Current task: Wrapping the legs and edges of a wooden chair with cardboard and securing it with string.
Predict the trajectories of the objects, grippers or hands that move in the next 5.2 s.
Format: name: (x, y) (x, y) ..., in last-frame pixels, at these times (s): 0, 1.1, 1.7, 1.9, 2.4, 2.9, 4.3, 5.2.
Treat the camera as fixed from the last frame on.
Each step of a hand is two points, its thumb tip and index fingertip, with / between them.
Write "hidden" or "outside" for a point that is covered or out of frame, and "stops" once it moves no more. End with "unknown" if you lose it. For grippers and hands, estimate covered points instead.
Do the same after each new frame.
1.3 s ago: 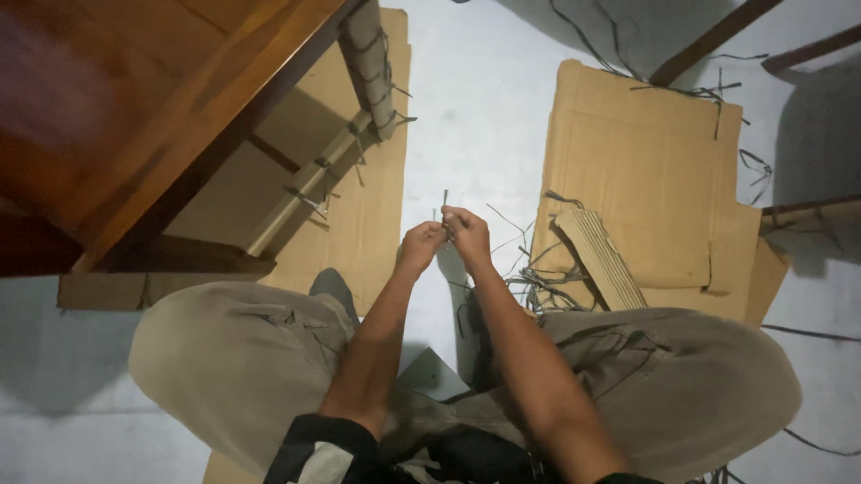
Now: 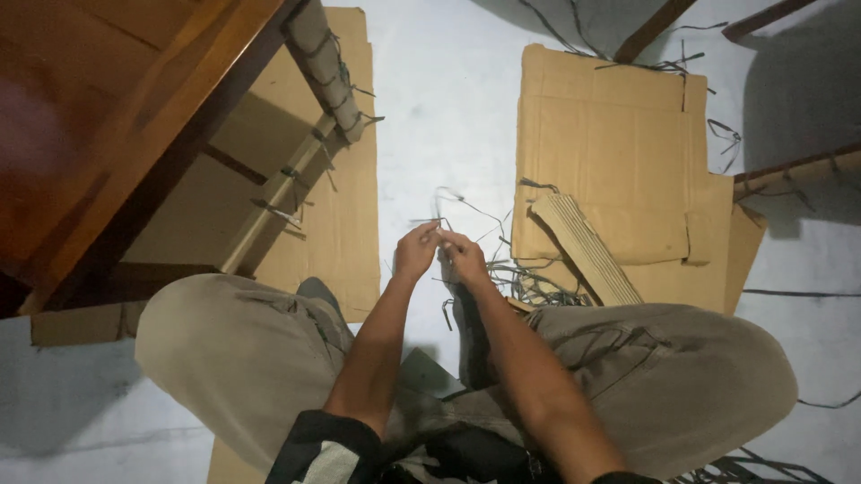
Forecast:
short black string: (440, 226) (409, 245) (356, 262) (343, 266) (298, 271) (287, 271) (265, 262) (257, 270)
left hand: (442, 231)/(437, 224) (401, 232)/(397, 228) (321, 248)/(317, 244) (307, 253)/(308, 252) (290, 265)/(290, 264) (224, 240)/(225, 238) (249, 237)/(248, 235) (228, 244)/(222, 238)
right hand: (446, 245)/(441, 234) (421, 260)/(424, 266) (390, 272)/(390, 274) (372, 273)/(371, 269) (303, 271)/(302, 273) (316, 272)/(319, 277) (256, 247)/(251, 249) (264, 273)/(259, 273)

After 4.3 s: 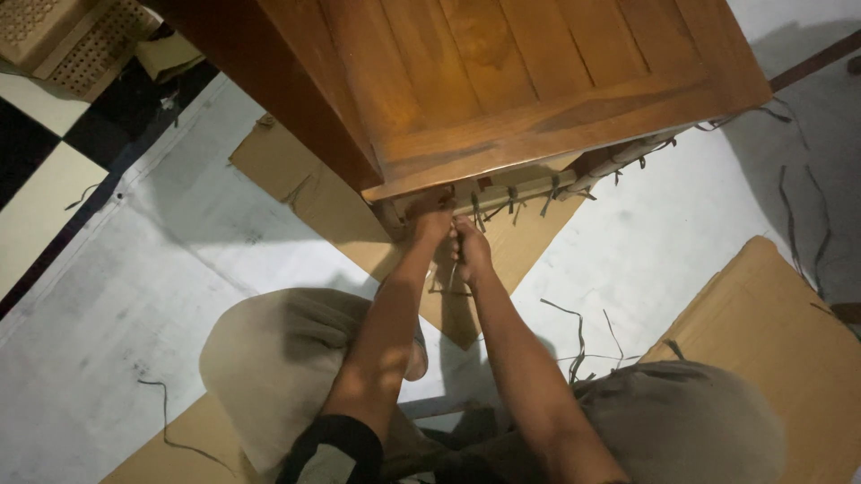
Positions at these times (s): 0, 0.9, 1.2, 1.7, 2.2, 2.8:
short black string: (452, 235) (448, 239) (451, 239) (445, 220) (447, 213) (454, 229)
left hand: (455, 207)/(451, 203) (445, 204)/(444, 196) (446, 211)/(444, 217) (443, 223)/(442, 215) (438, 227)/(442, 217) (447, 215)/(446, 230)
right hand: (460, 220)/(456, 220) (453, 246)/(446, 242) (448, 248)/(444, 245) (458, 213)/(453, 220) (451, 197)/(449, 193) (468, 229)/(460, 224)

